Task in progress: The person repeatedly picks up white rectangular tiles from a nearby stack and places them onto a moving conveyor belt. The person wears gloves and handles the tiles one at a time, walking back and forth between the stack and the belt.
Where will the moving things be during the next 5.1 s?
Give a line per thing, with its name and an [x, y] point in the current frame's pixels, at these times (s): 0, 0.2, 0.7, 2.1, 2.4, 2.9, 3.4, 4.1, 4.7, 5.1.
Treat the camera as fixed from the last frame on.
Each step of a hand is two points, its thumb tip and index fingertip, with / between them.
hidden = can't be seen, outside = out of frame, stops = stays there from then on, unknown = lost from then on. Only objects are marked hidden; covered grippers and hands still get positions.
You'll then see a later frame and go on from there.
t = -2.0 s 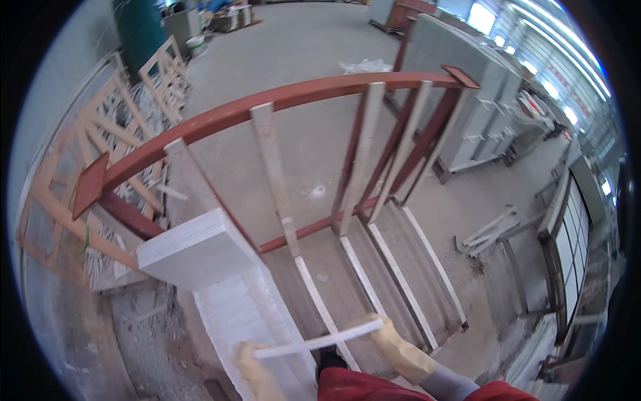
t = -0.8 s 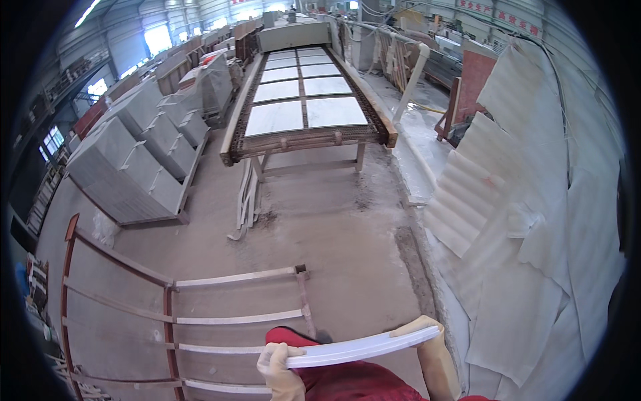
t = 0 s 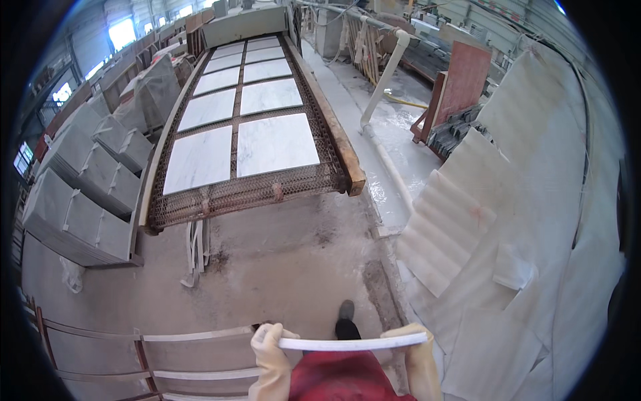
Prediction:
white marble tile with grey veins: [354, 346] [359, 296] [328, 228] [280, 200] [287, 216] [288, 211] [281, 206] [285, 216] stops
white marble tile: [354, 343] [359, 293] [328, 225] [275, 171] hidden hidden hidden hidden hidden hidden
left hand: [276, 326]/[282, 333] [283, 284]/[289, 292] [263, 218]/[267, 224] [222, 174]/[228, 178] [232, 222]/[231, 223] [245, 249]/[260, 252] [240, 243]/[256, 245] [239, 254]/[256, 257] [237, 253]/[254, 259] [233, 253]/[250, 259]
right hand: [399, 333]/[391, 336] [400, 278]/[394, 283] [367, 218]/[364, 221] [320, 183]/[317, 176] [321, 178]/[317, 175] [331, 172]/[331, 167] [324, 214]/[324, 230] [328, 226]/[326, 244] [327, 228]/[324, 246] [325, 234]/[321, 250]

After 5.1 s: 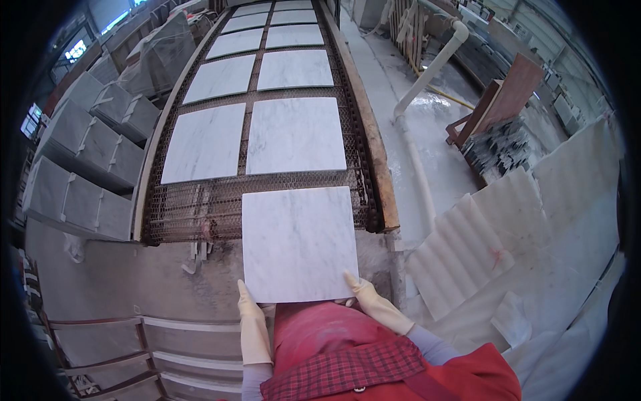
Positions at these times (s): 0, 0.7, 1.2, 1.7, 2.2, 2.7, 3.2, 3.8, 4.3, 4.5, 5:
white marble tile with grey veins: [299, 245] [303, 246] [303, 241] [302, 238] [303, 236] [301, 233] [302, 231] [300, 227] [302, 226] [299, 221] [288, 221]
left hand: [238, 279]/[257, 281] [242, 280]/[261, 283] [245, 280]/[261, 280] [249, 285]/[264, 282] [251, 280]/[272, 288] [242, 280]/[262, 283] [241, 278]/[260, 280] [239, 275]/[258, 279] [238, 274]/[259, 285] [250, 269]/[259, 262] [279, 259]/[284, 252]
right hand: [346, 272]/[338, 284] [351, 272]/[343, 286] [350, 268]/[342, 279] [349, 266]/[340, 277] [349, 263]/[341, 274] [347, 261]/[340, 273] [346, 259]/[341, 268] [346, 253]/[341, 265] [351, 253]/[360, 274] [360, 242]/[362, 271] [368, 239]/[363, 247]

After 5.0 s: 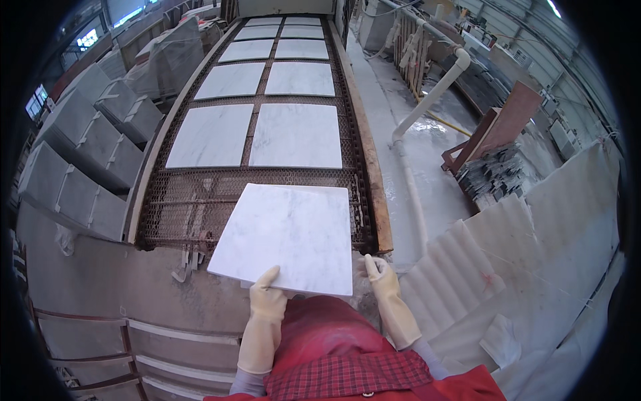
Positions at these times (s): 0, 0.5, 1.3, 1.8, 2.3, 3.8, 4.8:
white marble tile with grey veins: [287, 237] [235, 230] [192, 219] [198, 228] [199, 222] [195, 212] [197, 208]
white marble tile: [325, 276] [312, 233] [295, 225] [290, 213] stops
left hand: [275, 273]/[281, 267] [223, 271]/[220, 264] [175, 251]/[172, 246] [179, 259]/[186, 258] [178, 254]/[186, 252] [232, 249]/[251, 254] [216, 248]/[225, 254]
right hand: [365, 259]/[359, 267] [352, 265]/[343, 269] [367, 270]/[355, 275] [373, 280]/[361, 286] [371, 286]/[361, 292] [369, 287]/[361, 291] [374, 298]/[366, 301]

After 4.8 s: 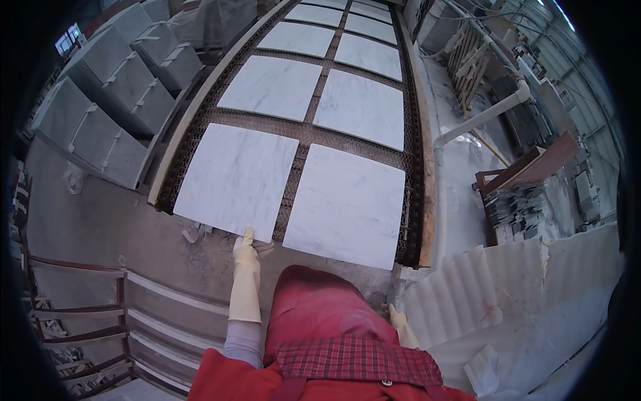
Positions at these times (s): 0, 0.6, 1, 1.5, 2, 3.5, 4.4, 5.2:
white marble tile with grey veins: [237, 180] [230, 169] stops
left hand: [248, 226]/[255, 233] [255, 234]/[268, 243] [243, 314]/[257, 318] [272, 385]/[279, 384] [288, 380]/[290, 376] outside outside unknown
right hand: [390, 303]/[381, 304] [389, 298]/[381, 300] [385, 292]/[380, 296] [388, 317]/[382, 322] [380, 319]/[376, 323] [241, 385]/[247, 383] [213, 380]/[220, 379] [155, 399]/[162, 396]

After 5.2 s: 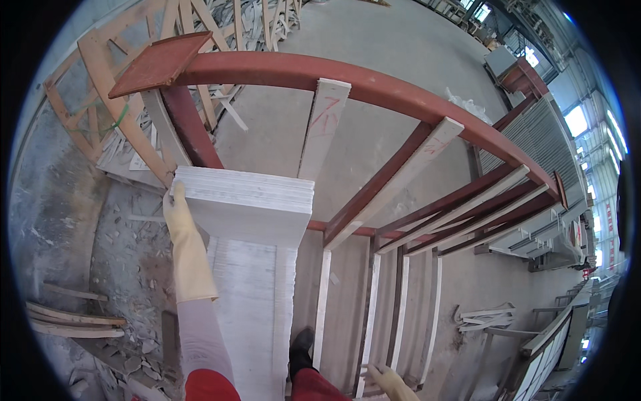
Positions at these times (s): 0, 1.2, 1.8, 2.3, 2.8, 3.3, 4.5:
pair of white marble tiles: [246, 218] [242, 254] [324, 352] outside outside outside outside
left hand: [177, 180]/[177, 182] [170, 234]/[179, 244] [262, 335]/[264, 340] outside outside outside outside
right hand: [370, 366]/[366, 365] [282, 268]/[274, 256] [366, 352]/[364, 345] outside outside outside outside

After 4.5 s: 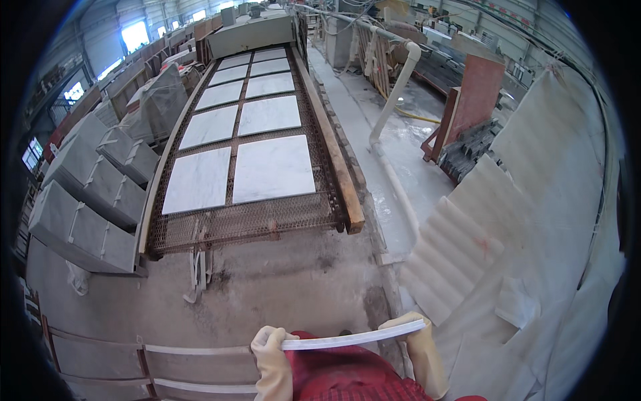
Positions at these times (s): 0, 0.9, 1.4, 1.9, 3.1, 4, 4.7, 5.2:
pair of white marble tiles: [354, 339] [280, 237] [281, 234] [280, 237] [282, 236] [283, 255] [289, 258] [291, 256]
left hand: [280, 332]/[284, 337] [231, 220]/[233, 226] [232, 207]/[237, 215] [222, 202]/[227, 207] [243, 266]/[257, 283] [244, 283]/[255, 302] [248, 195]/[238, 189] [246, 195]/[240, 187]
right hand: [398, 321]/[393, 325] [325, 234]/[320, 225] [325, 225]/[321, 215] [323, 212]/[324, 210] [323, 252]/[324, 261] [331, 269]/[324, 283] [334, 267]/[325, 284] [334, 263]/[327, 281]

